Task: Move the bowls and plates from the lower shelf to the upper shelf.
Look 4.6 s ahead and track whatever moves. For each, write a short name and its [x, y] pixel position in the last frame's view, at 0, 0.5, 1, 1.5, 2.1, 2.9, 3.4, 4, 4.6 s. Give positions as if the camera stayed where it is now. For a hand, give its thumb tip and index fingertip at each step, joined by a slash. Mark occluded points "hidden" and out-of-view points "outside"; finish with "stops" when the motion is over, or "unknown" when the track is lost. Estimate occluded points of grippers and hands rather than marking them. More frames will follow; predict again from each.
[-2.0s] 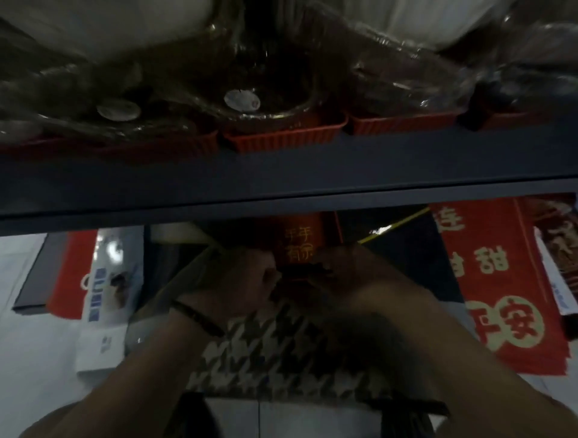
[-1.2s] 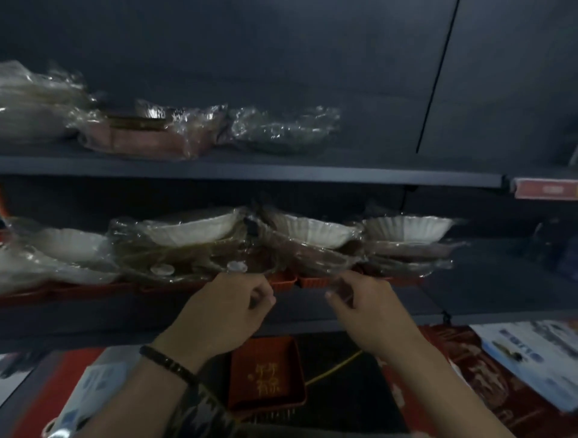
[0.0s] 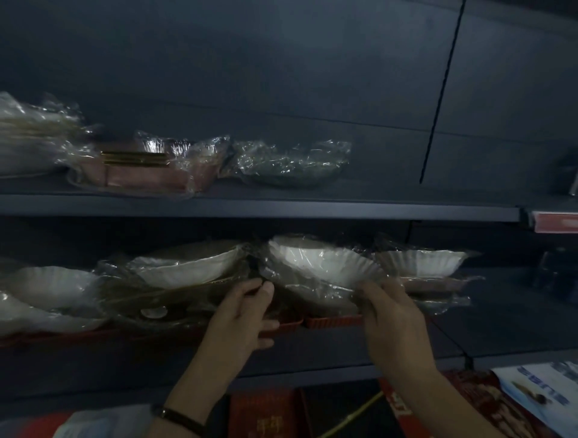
white fluted bowl in plastic wrap: [323, 262] [240, 326] outside outside outside outside outside stops
white fluted bowl in plastic wrap: [421, 263] [421, 263] [421, 263] [421, 263] [421, 263] [421, 263] [421, 263] [421, 263] [406, 263]
left hand: [271, 286]/[269, 281] [172, 361]/[180, 356] unknown
right hand: [366, 308]/[359, 299] [294, 410]/[287, 389] outside outside outside outside/[12, 102] [232, 229]/[238, 237] [445, 291]/[451, 262] [424, 258]/[436, 246]

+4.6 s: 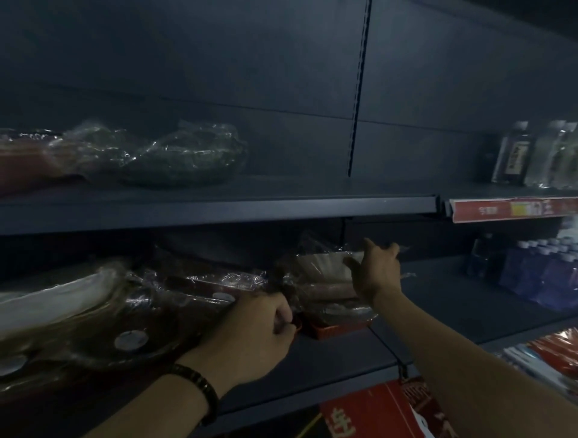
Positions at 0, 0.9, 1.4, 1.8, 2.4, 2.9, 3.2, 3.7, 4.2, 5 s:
white fluted bowl in plastic wrap: [329, 266] [198, 345] hidden hidden outside outside outside outside stops
white fluted bowl in plastic wrap: [54, 303] [54, 303] [54, 303] [54, 303] [54, 303] [54, 303] [54, 303] [54, 303] [54, 303] outside
left hand: [295, 322]/[294, 320] [105, 428]/[44, 282] unknown
right hand: [347, 258]/[361, 243] [275, 365]/[282, 349] unknown

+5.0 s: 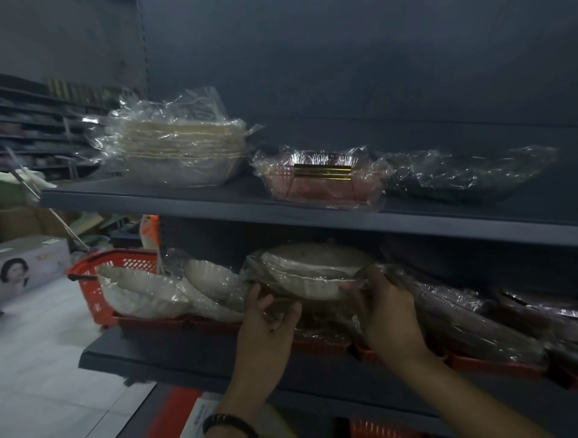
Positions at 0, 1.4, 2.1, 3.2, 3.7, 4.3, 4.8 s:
white fluted bowl in plastic wrap: [312, 278] [115, 40] [185, 110] [185, 119] stops
white fluted bowl in plastic wrap: [215, 289] [215, 289] [215, 289] [215, 289] [215, 289] [213, 286] [198, 277]
left hand: [297, 304]/[263, 278] outside [158, 77]/[137, 84] [126, 170]/[120, 167] [195, 352]/[194, 350] [187, 334]/[194, 328] [162, 314]/[161, 311]
right hand: [347, 286]/[355, 288] outside/[211, 11] [220, 87]/[221, 97] [200, 121]/[204, 125] [234, 345]/[232, 327] [223, 310]/[219, 317] [214, 297]/[202, 302]

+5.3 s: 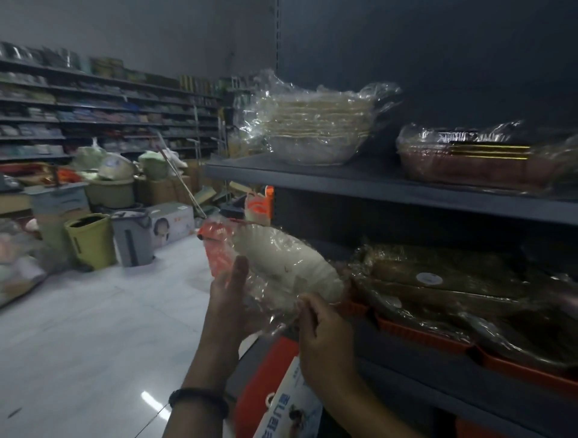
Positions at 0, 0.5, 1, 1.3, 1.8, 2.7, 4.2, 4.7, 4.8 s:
white fluted bowl in plastic wrap: [284, 266] [256, 243] [294, 99] outside [318, 37] [312, 98] [317, 94] stops
left hand: [254, 252]/[255, 264] [206, 266]/[197, 260] [152, 9]/[118, 57] outside [294, 8]/[263, 16] [285, 85]/[271, 87] [255, 292]/[256, 287] [263, 290]/[262, 283] [260, 289]/[259, 282]
right hand: [301, 301]/[290, 314] [334, 308]/[351, 260] [414, 146]/[429, 107] outside [355, 11]/[365, 15] [339, 90]/[350, 108] [280, 272]/[301, 253] [283, 251]/[290, 260] [283, 251]/[289, 259]

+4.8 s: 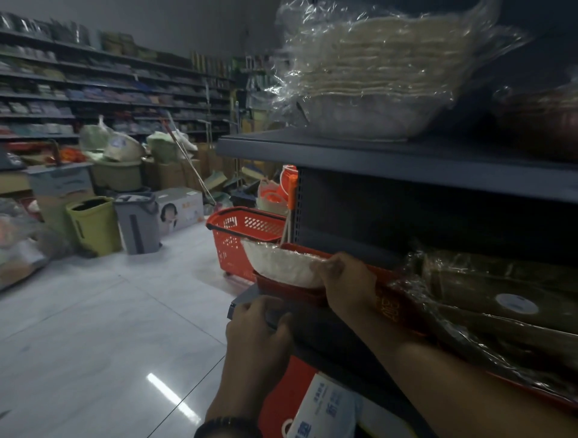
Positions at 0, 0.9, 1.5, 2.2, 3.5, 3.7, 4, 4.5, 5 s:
white fluted bowl in plastic wrap: [283, 264] [318, 266] outside [372, 34] [363, 51] stops
left hand: [289, 310]/[288, 301] [245, 363]/[202, 275] unknown
right hand: [317, 257]/[324, 267] [503, 374]/[504, 355] unknown

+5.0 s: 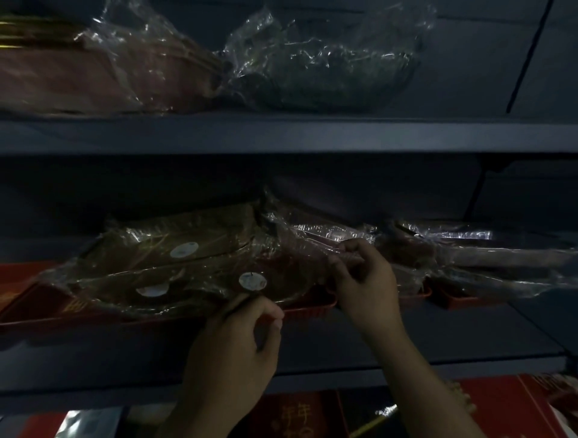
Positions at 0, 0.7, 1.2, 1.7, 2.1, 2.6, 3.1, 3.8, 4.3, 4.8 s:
pink square gold-trimmed plate in plastic wrap: [321, 242] [334, 277] [258, 348] hidden hidden hidden [58, 22] [73, 36] [85, 41] [85, 41]
left hand: [282, 321]/[283, 318] [201, 300]/[213, 283] [152, 385]/[128, 341] unknown
right hand: [334, 256]/[335, 255] [377, 341]/[377, 338] outside/[340, 411] unknown

